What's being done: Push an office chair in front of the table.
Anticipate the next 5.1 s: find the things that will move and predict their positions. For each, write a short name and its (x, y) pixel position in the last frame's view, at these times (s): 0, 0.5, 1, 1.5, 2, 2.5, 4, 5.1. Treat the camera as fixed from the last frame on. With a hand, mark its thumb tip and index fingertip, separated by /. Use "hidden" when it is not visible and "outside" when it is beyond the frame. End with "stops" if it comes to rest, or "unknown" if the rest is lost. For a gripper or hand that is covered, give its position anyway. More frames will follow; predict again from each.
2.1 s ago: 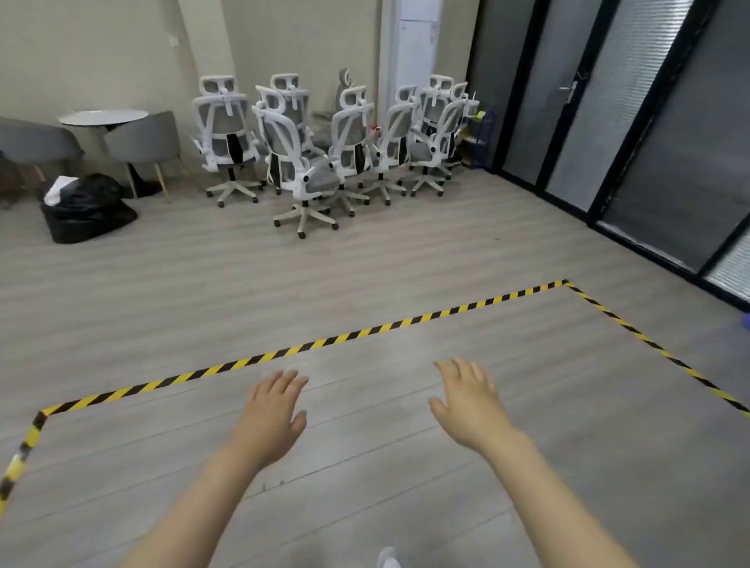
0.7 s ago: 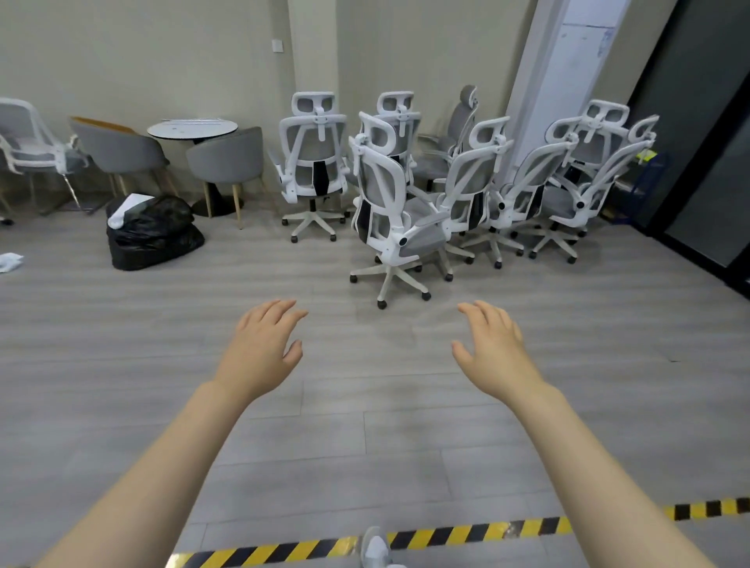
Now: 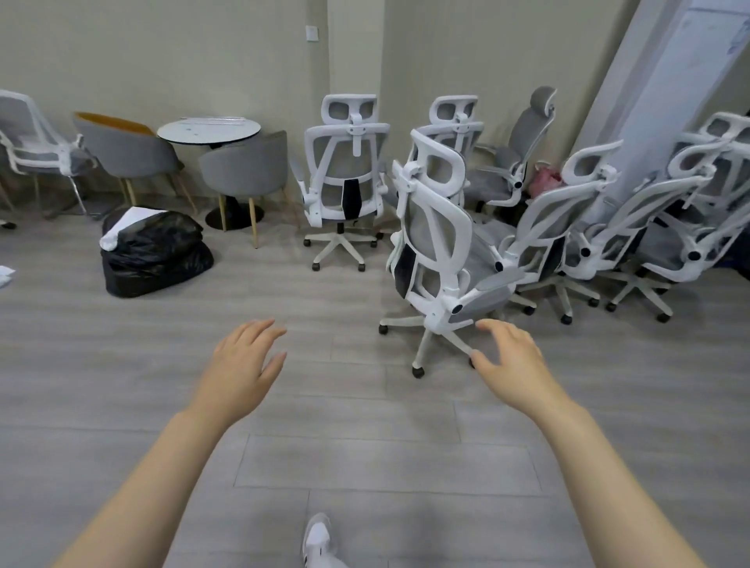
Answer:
white and gray mesh office chair: (439, 258) (439, 258) (436, 263) (429, 266) (434, 275) (459, 310) outside hidden
left hand: (282, 353)/(281, 337) (310, 195)/(309, 188) (381, 149)/(380, 145) (424, 134)/(427, 143) (431, 150)/(438, 156) (469, 167)/(478, 176) outside unknown
right hand: (473, 352)/(477, 324) (442, 215)/(449, 203) (453, 157)/(459, 149) (442, 149)/(448, 158) (459, 164)/(453, 170) (497, 191)/(489, 203) outside unknown

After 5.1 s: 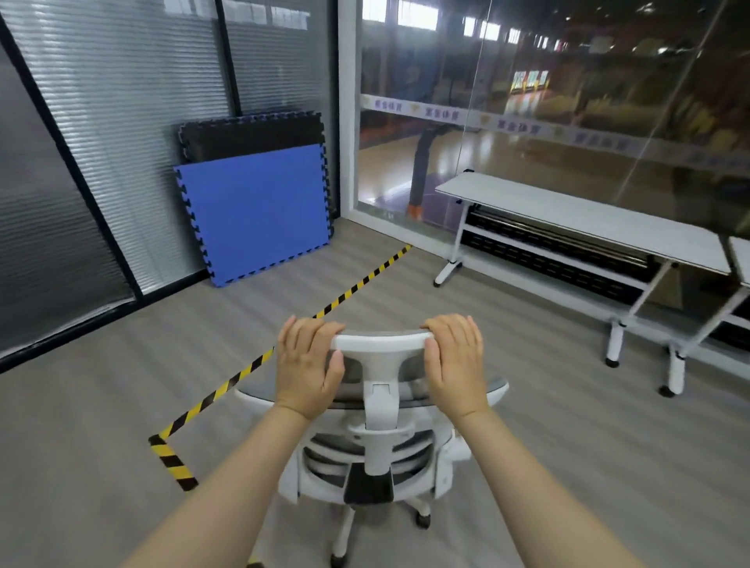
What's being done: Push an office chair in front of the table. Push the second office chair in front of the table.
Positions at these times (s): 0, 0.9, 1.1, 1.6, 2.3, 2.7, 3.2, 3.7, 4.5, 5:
white and gray mesh office chair: (375, 431) (422, 224) (429, 210) (437, 184) (443, 176) (447, 245) stops
left hand: (335, 349)/(338, 332) (404, 180)/(406, 180) (416, 171)/(417, 172) (432, 152)/(433, 153) (468, 167)/(473, 154) (535, 210)/(548, 204) (572, 354)/(618, 383) outside unknown
right hand: (436, 337)/(424, 334) (451, 184)/(445, 185) (458, 175)/(452, 176) (467, 156)/(463, 156) (484, 180)/(495, 174) (552, 227)/(574, 224) (569, 425)/(617, 460) outside unknown

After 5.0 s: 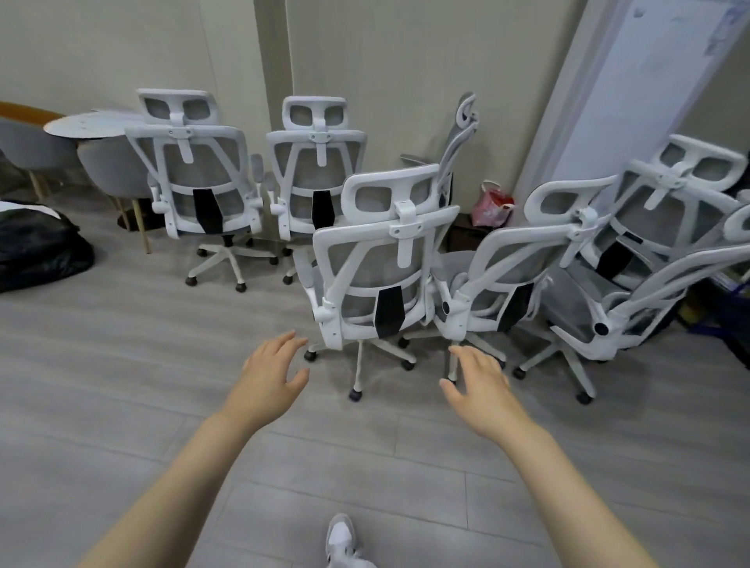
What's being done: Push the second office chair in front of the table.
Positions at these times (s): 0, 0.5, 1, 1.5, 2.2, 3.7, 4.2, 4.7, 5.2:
white and gray mesh office chair: (377, 279) (377, 279) (382, 271) (388, 269) (340, 303) outside hidden hidden hidden
left hand: (307, 367)/(305, 338) (334, 240)/(332, 224) (364, 171)/(358, 169) (360, 169)/(358, 188) (283, 216)/(293, 231) unknown
right hand: (443, 378)/(454, 344) (428, 259)/(436, 244) (431, 173)/(433, 162) (424, 161)/(418, 173) (358, 187)/(354, 200) unknown

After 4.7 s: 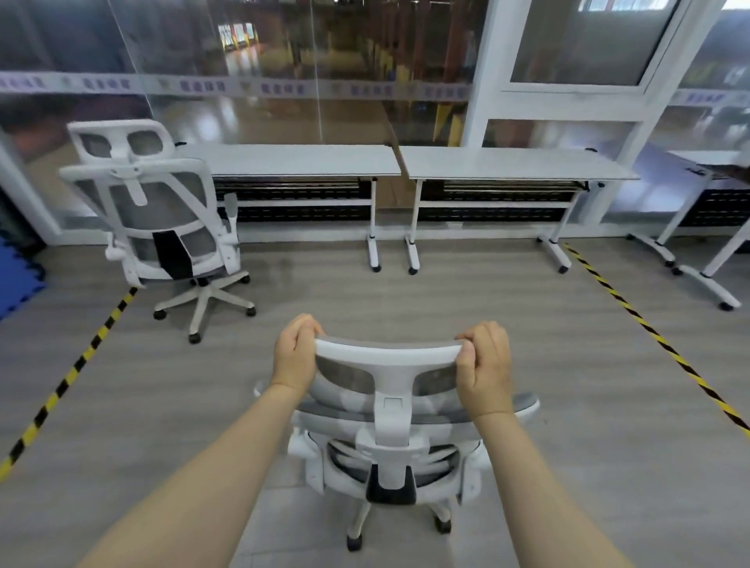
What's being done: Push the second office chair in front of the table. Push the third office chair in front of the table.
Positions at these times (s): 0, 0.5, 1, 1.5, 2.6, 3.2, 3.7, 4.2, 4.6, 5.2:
white and gray mesh office chair: (393, 439) (402, 274) (385, 210) (374, 182) (367, 228) stops
left hand: (311, 329)/(315, 344) (336, 218)/(341, 229) (334, 171)/(339, 178) (336, 140)/(339, 143) (482, 234)/(493, 225) outside unknown
right hand: (470, 338)/(462, 346) (439, 215)/(438, 226) (412, 161)/(409, 171) (396, 138)/(395, 136) (545, 253)/(561, 247) outside unknown

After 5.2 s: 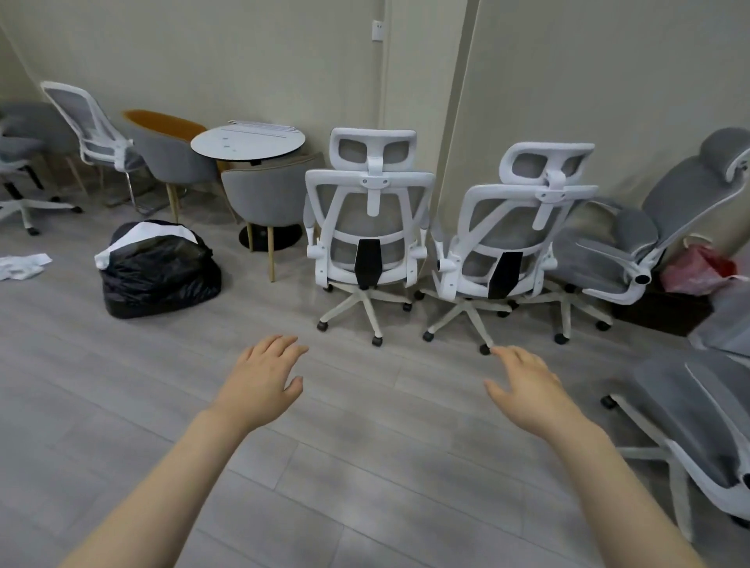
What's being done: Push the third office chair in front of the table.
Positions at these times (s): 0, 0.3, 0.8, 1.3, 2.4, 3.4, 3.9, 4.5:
white and gray mesh office chair: (368, 231) (368, 231) (368, 231) (372, 223) (354, 237) (222, 367) outside hidden
left hand: (301, 374)/(305, 344) (330, 291)/(330, 273) (355, 212)/(351, 192) (362, 148)/(359, 122) (337, 160)/(325, 159) (180, 298)/(145, 305) outside unknown
right hand: (486, 376)/(493, 345) (470, 287)/(476, 269) (435, 196)/(434, 184) (390, 135)/(391, 117) (348, 155)/(353, 148) (197, 278)/(188, 254) outside unknown

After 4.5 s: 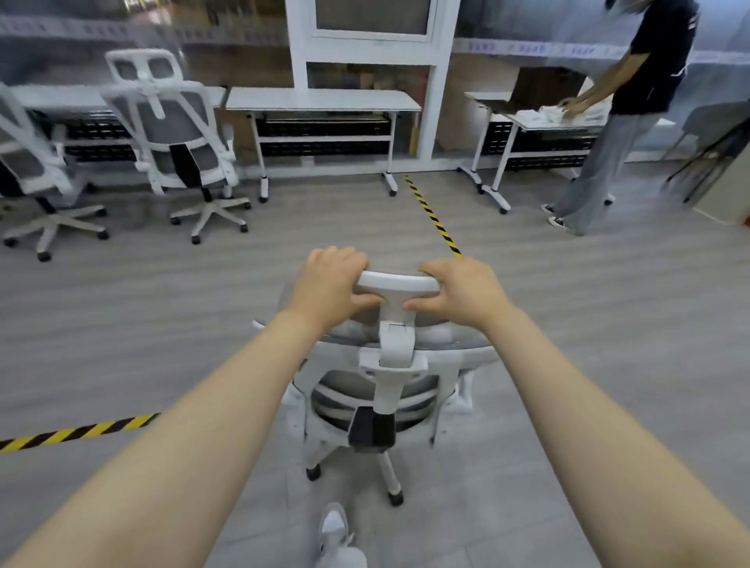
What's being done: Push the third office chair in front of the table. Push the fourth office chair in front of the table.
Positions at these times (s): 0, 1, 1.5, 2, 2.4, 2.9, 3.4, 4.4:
white and gray mesh office chair: (384, 375) (333, 142) (324, 107) (319, 87) (319, 74) (314, 66) (307, 70) hidden
left hand: (380, 301)/(356, 281) (322, 125)/(309, 114) (322, 92)/(311, 86) (316, 75)/(307, 69) (313, 67)/(304, 62) (298, 64)/(295, 51) (251, 93)/(242, 86) (143, 186)/(122, 199)
right hand: (404, 304)/(441, 290) (332, 123)/(338, 114) (328, 91)/(335, 86) (321, 72)/(325, 68) (317, 64)/(319, 60) (316, 64)/(314, 52) (265, 79)/(256, 69) (109, 160)/(81, 157)

